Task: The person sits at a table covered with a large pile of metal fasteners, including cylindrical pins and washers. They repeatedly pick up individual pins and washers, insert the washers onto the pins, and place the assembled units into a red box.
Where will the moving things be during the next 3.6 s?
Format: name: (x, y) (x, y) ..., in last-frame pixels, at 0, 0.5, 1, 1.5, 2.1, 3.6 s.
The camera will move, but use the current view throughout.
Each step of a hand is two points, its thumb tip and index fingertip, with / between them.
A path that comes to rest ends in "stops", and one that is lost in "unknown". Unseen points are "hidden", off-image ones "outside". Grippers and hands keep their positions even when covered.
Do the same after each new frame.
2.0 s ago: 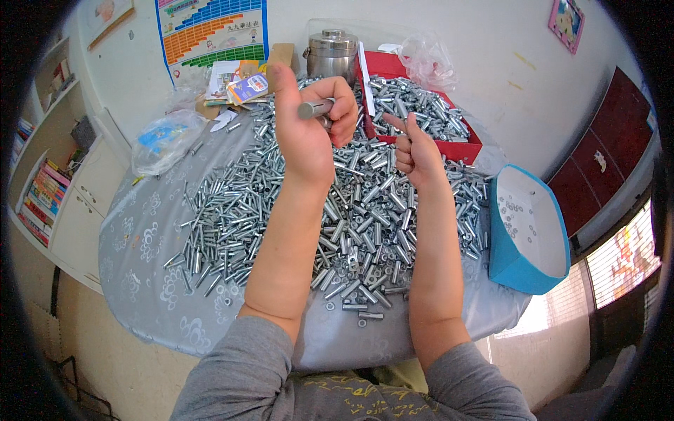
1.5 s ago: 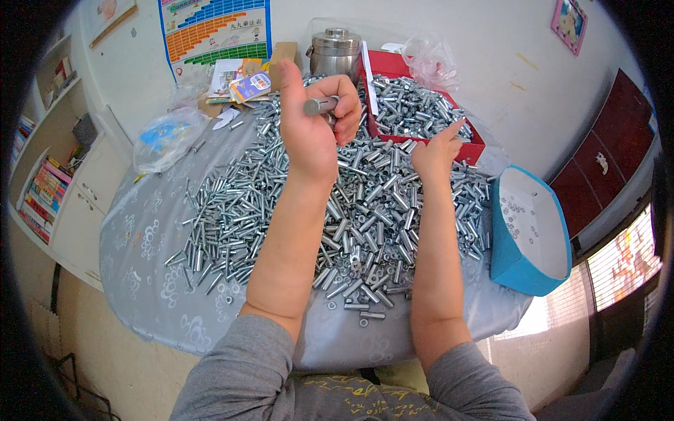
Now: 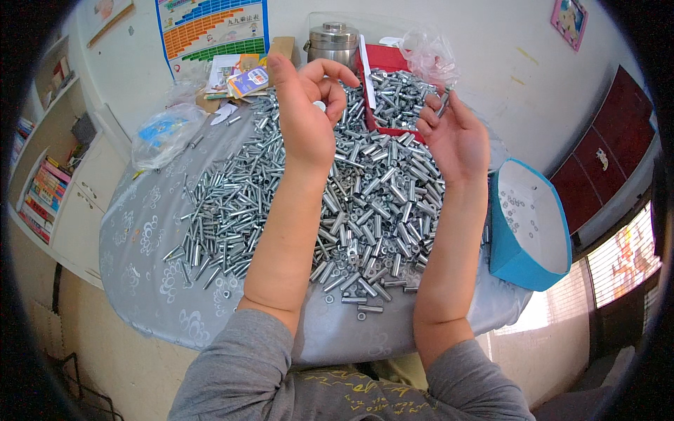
silver sleeve anchor bolt: (443, 103) (429, 100) (430, 101) (431, 112) (425, 116) (422, 102)
silver sleeve anchor bolt: (320, 107) (327, 109) (328, 109) (329, 109) (331, 110) (348, 116)
left hand: (270, 51)/(353, 84) (283, 52)/(361, 87) (283, 51)/(362, 87) (284, 51)/(362, 88) (285, 52)/(367, 94) (304, 52)/(381, 102)
right hand: (454, 89)/(438, 81) (440, 88)/(418, 94) (448, 85)/(419, 93) (439, 87)/(417, 102) (443, 86)/(405, 98) (432, 85)/(422, 106)

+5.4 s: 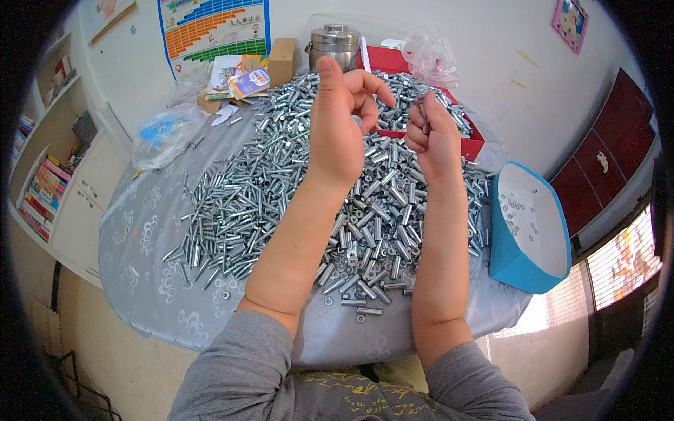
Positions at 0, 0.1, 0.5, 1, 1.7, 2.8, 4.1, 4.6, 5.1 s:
silver sleeve anchor bolt: (423, 114) (425, 107) (422, 106) hidden hidden (430, 119) (423, 129) (407, 124) (403, 123)
right hand: (438, 91)/(411, 97) (439, 92)/(411, 99) (432, 89)/(412, 110) (433, 91)/(398, 102) (424, 94)/(404, 102) (439, 95)/(421, 115) (424, 105)/(420, 106) (411, 120)/(398, 120) (404, 131)/(390, 120)

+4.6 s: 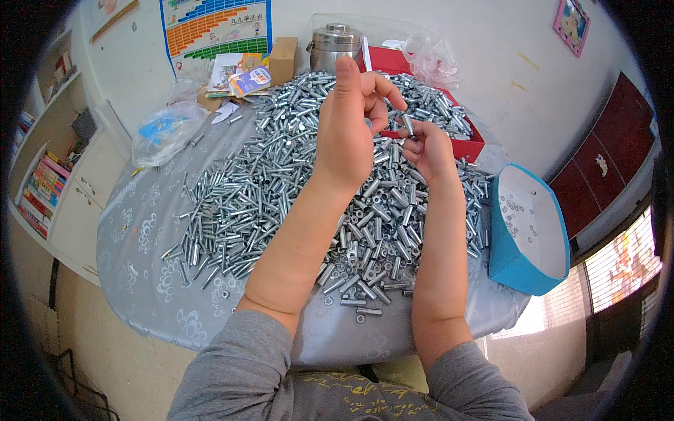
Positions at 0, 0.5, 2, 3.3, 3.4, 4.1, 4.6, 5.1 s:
silver sleeve anchor bolt: (368, 122) (367, 123) (363, 121) (379, 123) (383, 116) (422, 106) (420, 117) (413, 112)
left hand: (336, 57)/(397, 113) (333, 56)/(395, 113) (330, 53)/(394, 111) (332, 77)/(363, 62) (316, 73)/(360, 60) (281, 62)/(365, 63) (312, 54)/(380, 76) (317, 54)/(383, 81)
right hand: (413, 120)/(400, 121) (405, 132)/(392, 120) (412, 123)/(417, 105) (387, 125)/(376, 109) (400, 119)/(387, 102) (432, 94)/(415, 91) (424, 94)/(408, 108) (419, 95)/(403, 99)

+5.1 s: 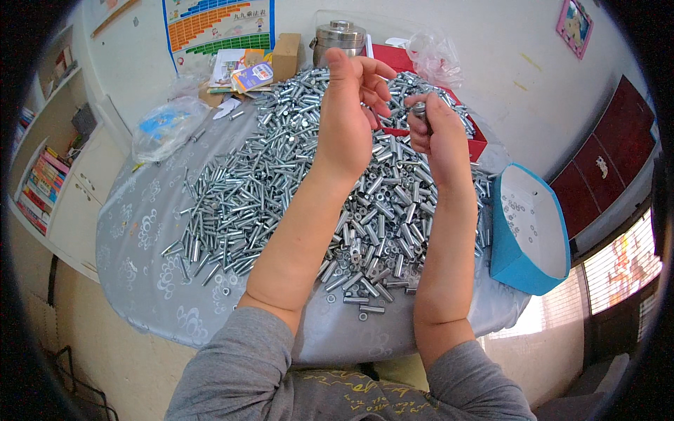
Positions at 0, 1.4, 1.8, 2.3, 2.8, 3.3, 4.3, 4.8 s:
silver sleeve anchor bolt: (419, 109) (422, 114) (414, 112) (428, 110) (430, 107) (444, 103) (419, 115) (410, 113)
right hand: (425, 93)/(409, 96) (434, 88)/(421, 97) (423, 89)/(407, 104) (413, 98)/(423, 95) (417, 96)/(418, 96) (425, 95)/(439, 96) (421, 117)/(411, 108) (418, 108)/(405, 96)

